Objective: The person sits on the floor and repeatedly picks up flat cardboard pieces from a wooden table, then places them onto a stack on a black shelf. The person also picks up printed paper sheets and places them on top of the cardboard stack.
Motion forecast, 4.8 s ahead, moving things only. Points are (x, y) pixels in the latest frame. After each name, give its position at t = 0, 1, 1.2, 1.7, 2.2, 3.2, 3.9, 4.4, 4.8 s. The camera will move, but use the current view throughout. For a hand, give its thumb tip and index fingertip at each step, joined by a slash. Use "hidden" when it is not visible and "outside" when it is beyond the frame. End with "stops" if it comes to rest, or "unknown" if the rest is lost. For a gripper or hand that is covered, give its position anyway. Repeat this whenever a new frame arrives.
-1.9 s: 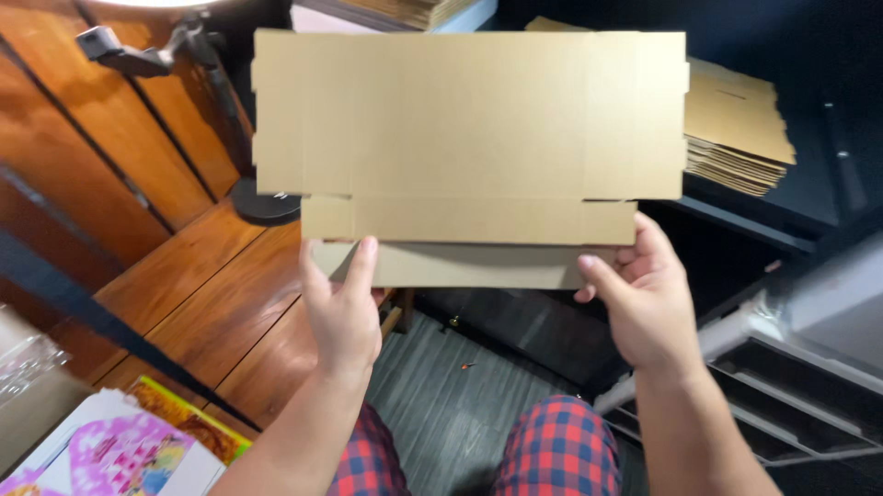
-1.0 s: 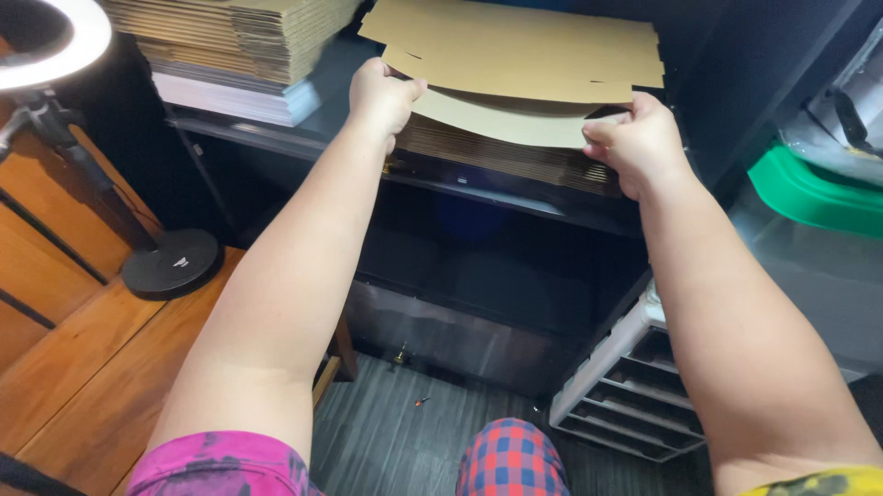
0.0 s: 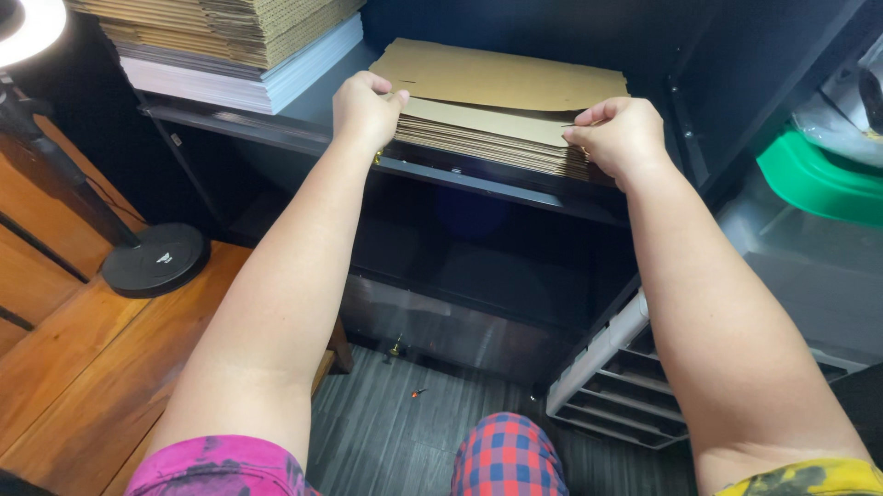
flat brown cardboard box: (497, 91) (489, 90) (490, 136) stops
left hand: (409, 95)/(394, 91) (408, 118)/(395, 98) (399, 165)/(386, 144) (348, 420)/(343, 403) outside outside outside outside outside
right hand: (563, 141)/(578, 136) (579, 129)/(581, 135) (575, 138)/(576, 132) (433, 270)/(432, 263) (277, 376)/(278, 370) outside outside outside outside

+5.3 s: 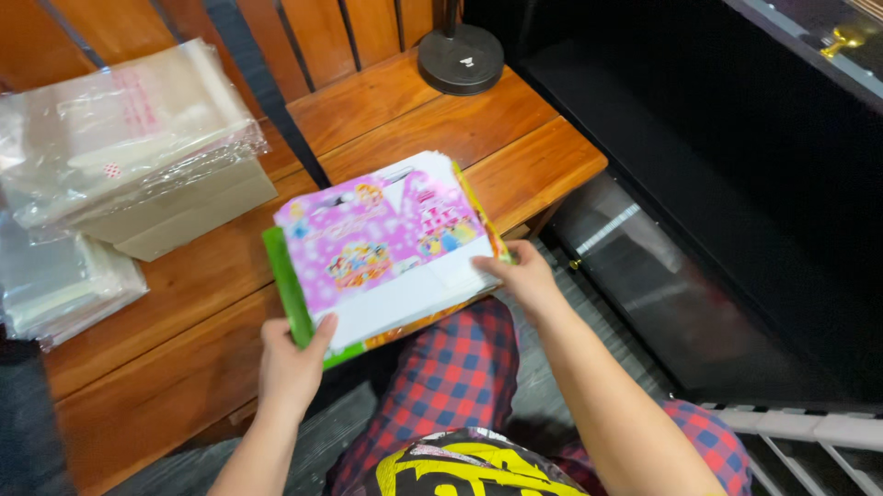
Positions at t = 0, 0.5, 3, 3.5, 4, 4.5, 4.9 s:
stack of printed flat party boxes: (386, 256) (507, 163) (522, 167) stops
pink princess flat box: (386, 249) (511, 157) stops
left hand: (335, 328)/(302, 340) (454, 203)/(413, 209) unknown
right hand: (477, 269)/(497, 259) (571, 197)/(591, 205) (612, 338)/(624, 344) (610, 360)/(610, 339) (623, 380)/(628, 355) (625, 364)/(624, 352) (635, 327)/(631, 316)

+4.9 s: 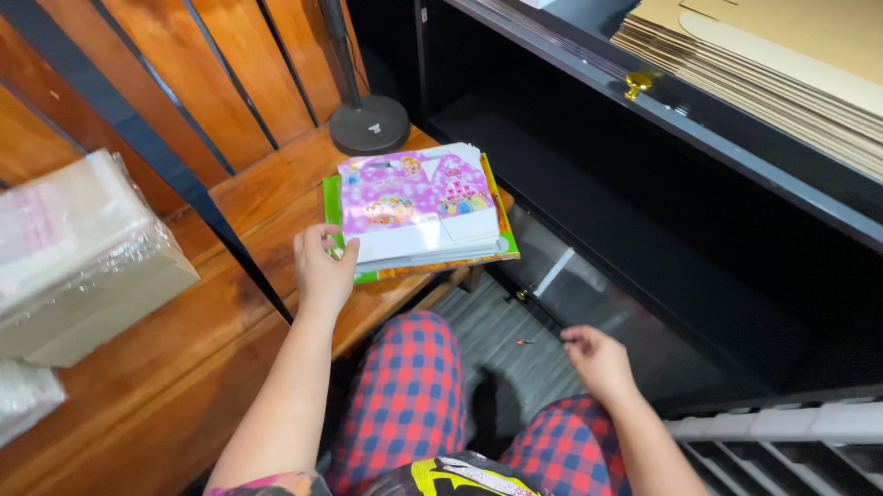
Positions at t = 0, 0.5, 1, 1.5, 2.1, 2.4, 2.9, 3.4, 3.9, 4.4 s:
pink princess flat box: (417, 203) (420, 203) (420, 205) (421, 199) (417, 181) (457, 149) (846, 1) outside outside (859, 29)
left hand: (358, 245)/(339, 232) (362, 244)/(341, 223) (362, 242)/(341, 220) (359, 241)/(341, 221) (354, 234)/(331, 209) (373, 230)/(340, 178) (628, 136)/(614, 35) (804, 16)/outside (747, 34)/outside (734, 54)/(722, 21)
right hand: (567, 349)/(562, 338) (495, 215)/(502, 208) (480, 224)/(496, 212) (486, 227)/(495, 212) (491, 224)/(499, 204) (570, 217)/(578, 196) outside outside outside outside

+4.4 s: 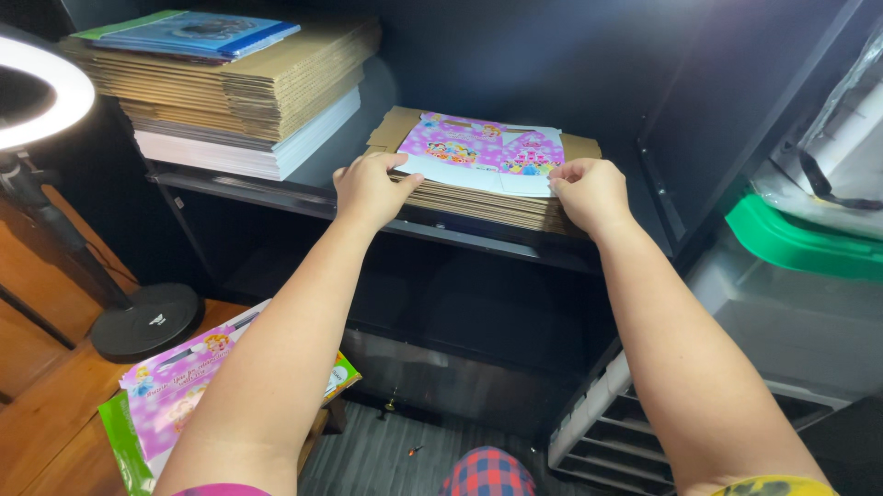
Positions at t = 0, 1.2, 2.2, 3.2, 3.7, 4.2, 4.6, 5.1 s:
pink princess flat box: (480, 154) (481, 158) (435, 168) stops
pink princess flat box: (210, 380) (210, 380) (210, 380) (203, 391) (200, 393) (197, 388) (226, 328) (412, 195)
left hand: (422, 184)/(407, 166) (421, 188)/(414, 179) (177, 454)/(153, 445) (174, 462)/(138, 453) (160, 462)/(131, 449) (156, 469)/(122, 457) (219, 459)/(144, 418) (367, 297)/(318, 255)
right hand: (556, 188)/(554, 181) (533, 211)/(551, 195) (368, 332)/(366, 326) (309, 382)/(322, 356) (315, 377)/(319, 356) (315, 380)/(316, 355) (387, 334)/(386, 307) (553, 244)/(559, 215)

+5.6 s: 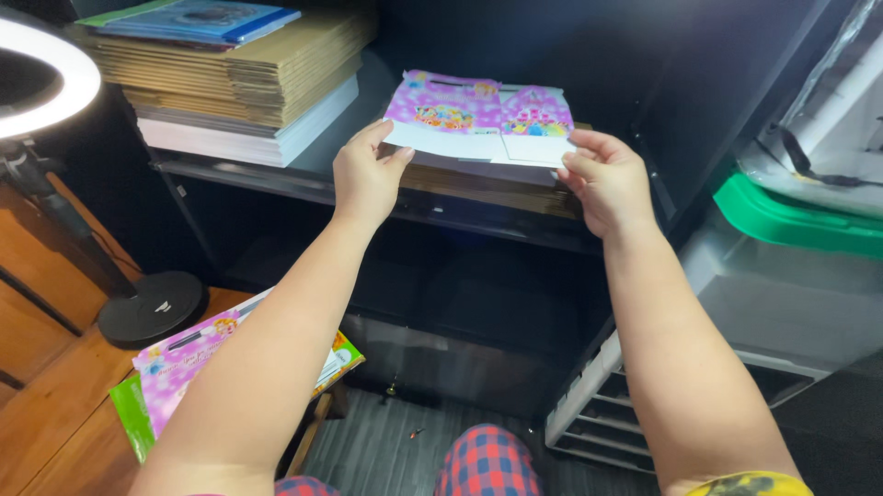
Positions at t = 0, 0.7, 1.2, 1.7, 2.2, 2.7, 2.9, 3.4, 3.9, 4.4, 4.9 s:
pink princess flat box: (479, 120) (476, 144) stops
left hand: (416, 153)/(393, 126) (416, 167)/(397, 148) (417, 173)/(402, 157) (415, 173)/(406, 162) (416, 173)/(410, 164) (412, 175)/(410, 168) (412, 174)/(410, 168) (414, 171)/(410, 163) (396, 163)/(370, 153) (397, 165)/(371, 154) (321, 282)/(305, 261)
right hand: (562, 164)/(573, 142) (540, 177)/(541, 168) (532, 188)/(542, 171) (534, 190)/(540, 178) (533, 193)/(546, 172) (541, 163)/(561, 163) (558, 153)/(559, 150) (564, 162)/(567, 157) (585, 168)/(597, 164) (586, 177)/(601, 171) (503, 210)/(505, 199)

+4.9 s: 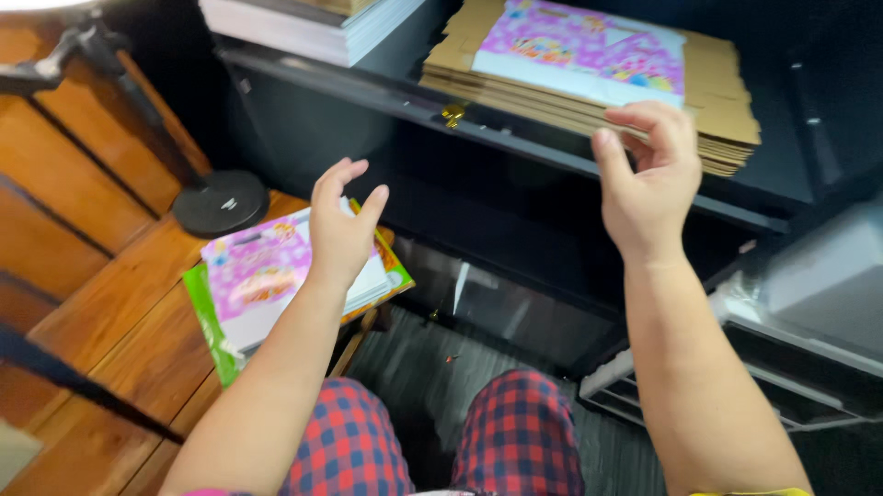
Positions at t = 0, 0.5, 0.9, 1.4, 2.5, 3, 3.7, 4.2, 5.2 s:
pink princess flat box: (290, 276) (290, 276) (271, 274) (259, 277) (257, 263) (245, 247) (380, 140) (605, 28) (614, 31)
left hand: (380, 199)/(364, 174) (247, 322)/(226, 311) (253, 329)/(219, 315) (249, 331)/(217, 314) (242, 320)/(211, 304) (230, 319)/(190, 297) (316, 242)/(266, 195) (480, 126)/(444, 64) (529, 75)/(502, 27)
right hand: (604, 141)/(611, 126) (410, 268)/(411, 252) (358, 294)/(374, 260) (355, 298)/(374, 262) (353, 293)/(378, 252) (387, 265)/(393, 237) (541, 211)/(558, 154) (702, 143)/(735, 94) (684, 90)/(706, 57)

